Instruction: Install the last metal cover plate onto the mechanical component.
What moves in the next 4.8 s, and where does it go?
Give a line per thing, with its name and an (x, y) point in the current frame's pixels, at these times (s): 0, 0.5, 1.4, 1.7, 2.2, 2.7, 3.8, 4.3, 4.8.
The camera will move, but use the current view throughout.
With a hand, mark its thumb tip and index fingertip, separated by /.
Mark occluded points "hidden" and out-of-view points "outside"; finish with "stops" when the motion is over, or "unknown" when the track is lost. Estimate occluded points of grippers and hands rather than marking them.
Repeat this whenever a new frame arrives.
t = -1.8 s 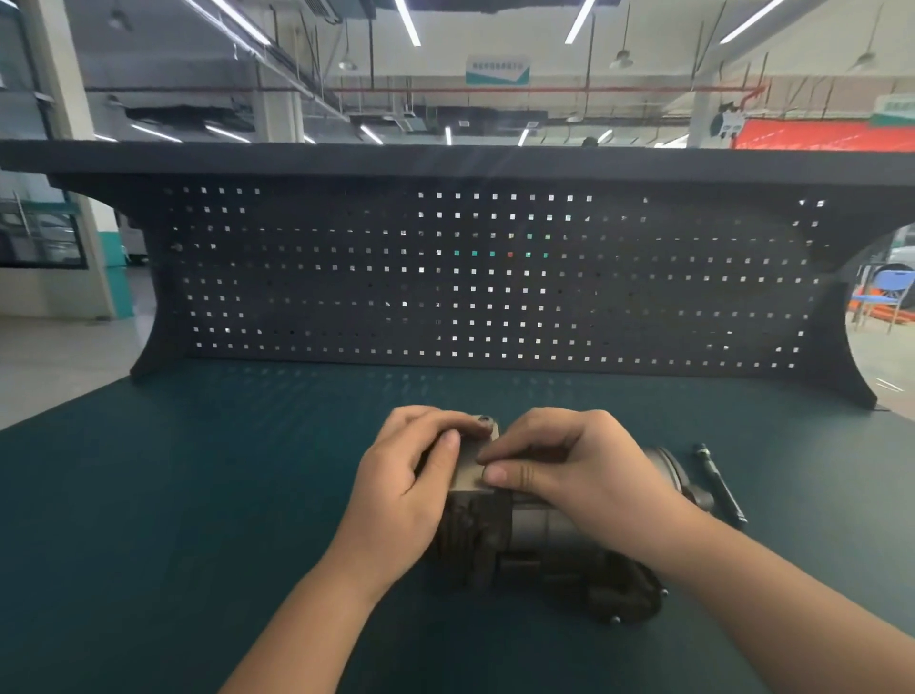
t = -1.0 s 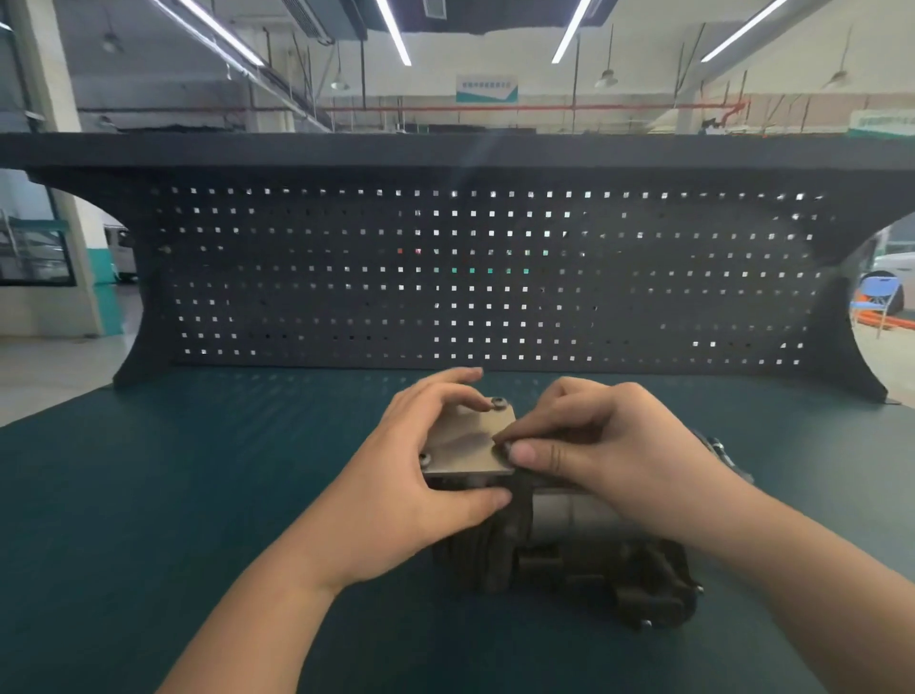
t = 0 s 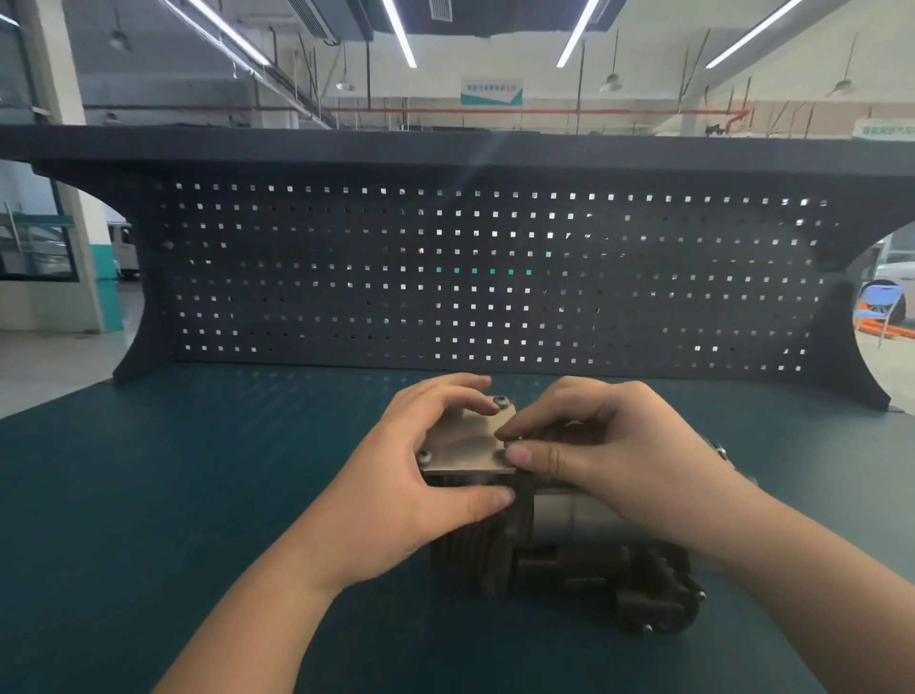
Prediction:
ratchet wrench with red handle: hidden hidden (742, 553) (742, 553) (742, 553) (742, 553) (742, 553) (724, 460) (696, 320)
silver and black compressor assembly: (563, 527) (568, 527) (566, 528) (559, 529) (552, 529) (555, 526) (571, 508) (615, 511) (602, 501)
left hand: (515, 503)/(510, 412) (517, 506)/(512, 412) (519, 496)/(474, 365) (517, 497)/(475, 365) (514, 494)/(470, 367) (514, 493)/(470, 364) (520, 485)/(488, 381) (499, 475)/(515, 392) (513, 471)/(519, 384)
right hand: (499, 461)/(493, 442) (505, 452)/(489, 447) (502, 456)/(481, 454) (499, 458)/(488, 450) (511, 465)/(481, 437) (506, 481)/(494, 448) (556, 373)/(551, 371) (691, 526)/(699, 528) (709, 349)/(651, 352)

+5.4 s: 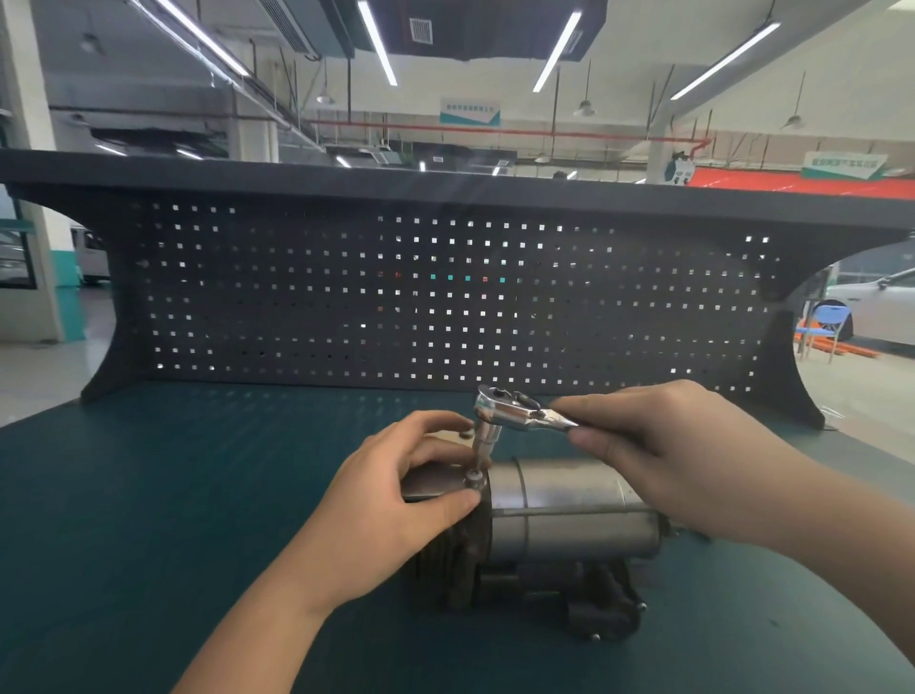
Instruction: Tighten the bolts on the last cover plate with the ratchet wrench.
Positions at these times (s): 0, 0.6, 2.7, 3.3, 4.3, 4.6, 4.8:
ratchet wrench with red handle: (569, 424) (564, 419) (568, 568) (542, 558) (669, 486) (657, 461) (656, 451)
silver and black compressor assembly: (536, 529) (536, 529) (523, 552) stops
left hand: (475, 495)/(478, 425) (480, 501)/(483, 430) (501, 439)/(506, 464) (459, 453)/(489, 473) (490, 483)/(476, 474) (479, 477)/(476, 476) (460, 447)/(490, 440)
right hand: (568, 437)/(541, 384) (567, 434)/(537, 390) (554, 426)/(515, 508) (504, 430)/(473, 472) (595, 380)/(549, 420) (571, 366)/(540, 416) (569, 361)/(546, 410)

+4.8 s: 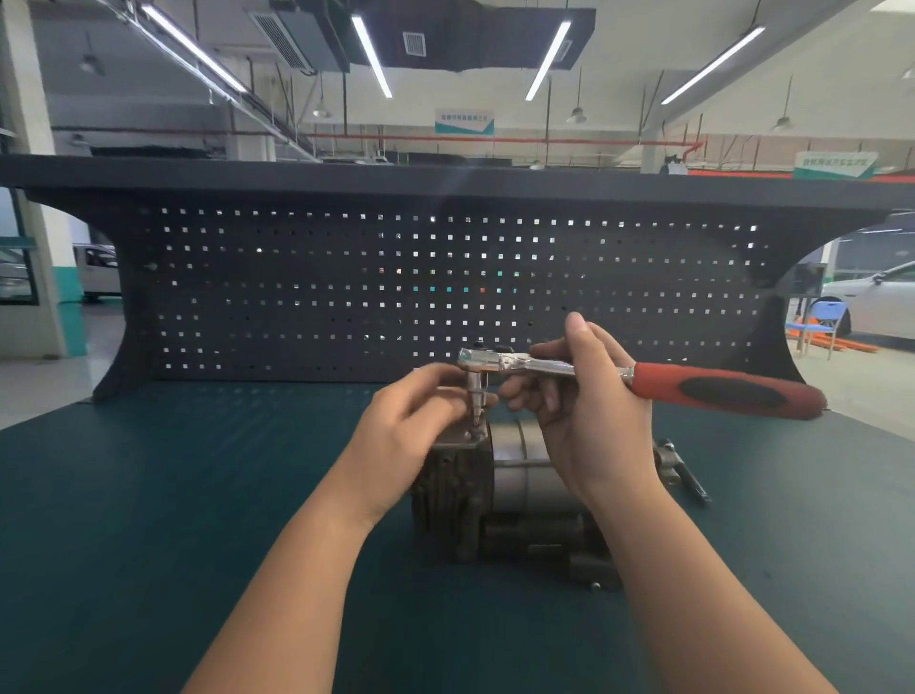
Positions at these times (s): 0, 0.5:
ratchet wrench with red handle: (639, 379) (578, 446)
left hand: (464, 400)/(491, 395) (510, 393)/(504, 399)
right hand: (561, 316)/(541, 360) (523, 342)/(526, 399)

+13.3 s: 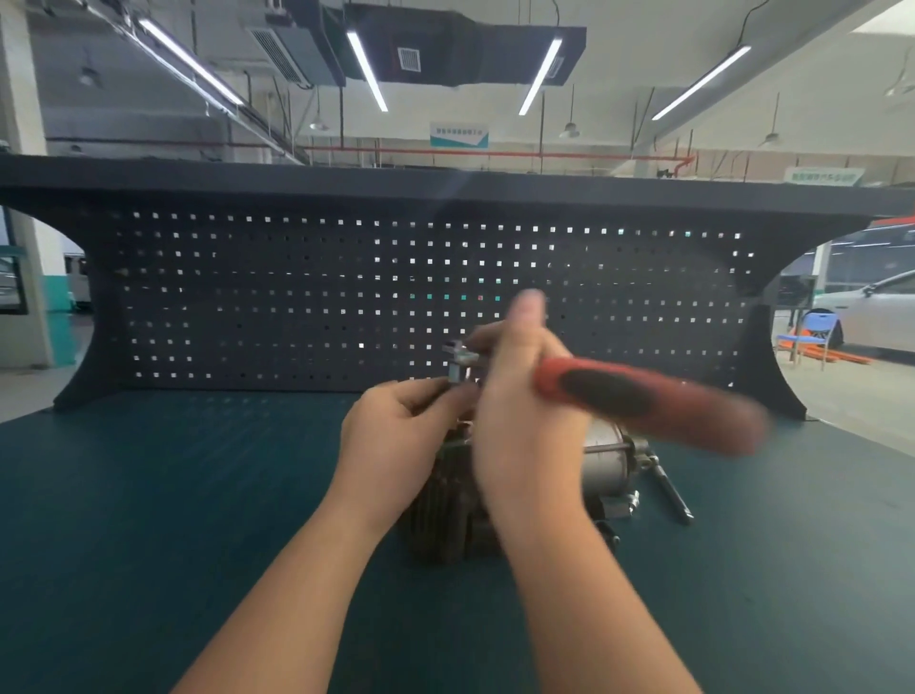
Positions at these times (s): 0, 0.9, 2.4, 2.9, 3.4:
ratchet wrench with red handle: (563, 381) (630, 374) hidden (612, 381) (562, 413)
left hand: (470, 376)/(478, 400) (443, 407)/(486, 397) unknown
right hand: (527, 290)/(461, 357) (540, 340)/(525, 329) unknown

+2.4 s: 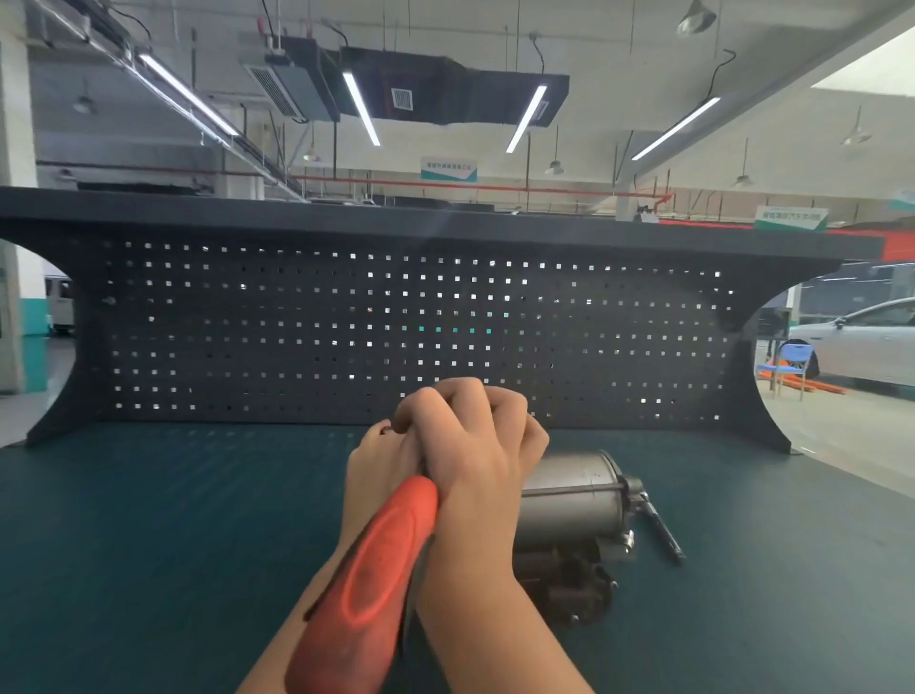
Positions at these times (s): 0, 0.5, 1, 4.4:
ratchet wrench with red handle: hidden (610, 426) (562, 460) (590, 421)

